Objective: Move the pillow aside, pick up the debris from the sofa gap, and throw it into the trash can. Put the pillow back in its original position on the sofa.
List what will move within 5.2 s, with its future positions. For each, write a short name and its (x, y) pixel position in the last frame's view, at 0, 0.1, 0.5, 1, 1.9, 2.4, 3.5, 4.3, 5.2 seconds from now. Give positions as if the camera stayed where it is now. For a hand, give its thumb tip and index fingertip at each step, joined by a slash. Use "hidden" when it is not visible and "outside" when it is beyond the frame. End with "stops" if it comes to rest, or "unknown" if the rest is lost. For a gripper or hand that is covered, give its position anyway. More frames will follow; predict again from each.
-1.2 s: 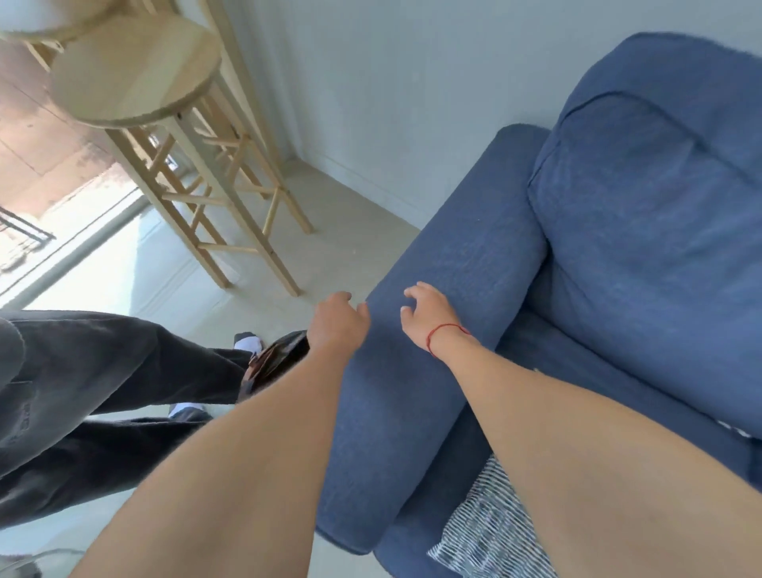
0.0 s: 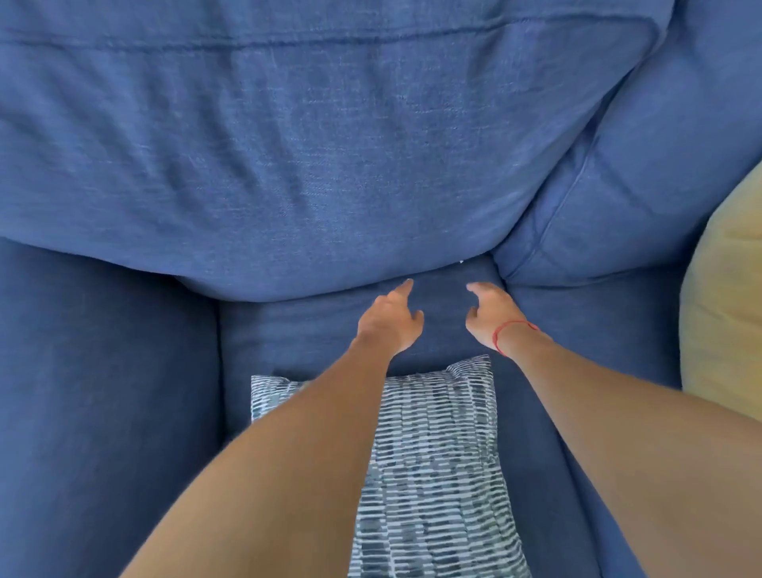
striped blue and white pillow: (387, 489) (387, 489) (387, 489) (387, 489) (387, 489) (387, 489) (387, 489) (387, 489) (378, 423)
small white paper scrap: hidden hidden hidden hidden (198, 406) outside hidden hidden hidden
small white paper scrap: (461, 261) (461, 261) hidden hidden (277, 352) (47, 438) hidden hidden hidden
left hand: (417, 307)/(406, 273) (434, 297)/(430, 267) (459, 293)/(463, 250) (461, 290)/(449, 252) (237, 374)/(243, 373) outside outside (166, 415)/(159, 389) (326, 407)/(288, 403)
right hand: (473, 310)/(468, 283) (480, 300)/(476, 273) (490, 281)/(467, 250) (488, 273)/(466, 250) (283, 354)/(273, 358) (61, 436)/(33, 450) outside (228, 380)/(247, 335) (406, 399)/(449, 384)

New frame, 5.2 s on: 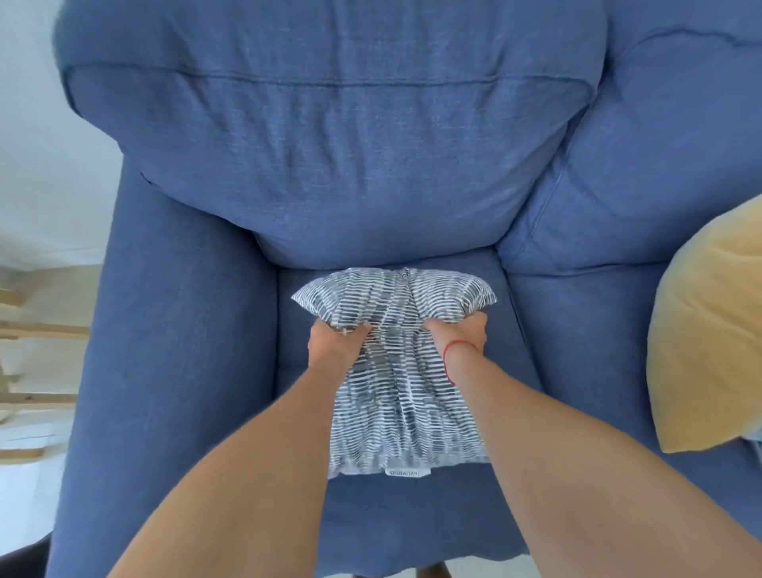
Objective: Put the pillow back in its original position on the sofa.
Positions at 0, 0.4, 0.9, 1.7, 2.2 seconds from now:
striped blue and white pillow: (399, 372) (388, 263) (385, 248) (385, 242) (361, 246)
left hand: (371, 321)/(341, 325) (340, 249)/(310, 244) (302, 224)/(298, 225) (320, 234)/(291, 189) (276, 257)/(246, 212)
right hand: (427, 323)/(458, 320) (423, 242)/(461, 242) (448, 215)/(467, 213) (445, 207)/(462, 199) (387, 201)/(440, 185)

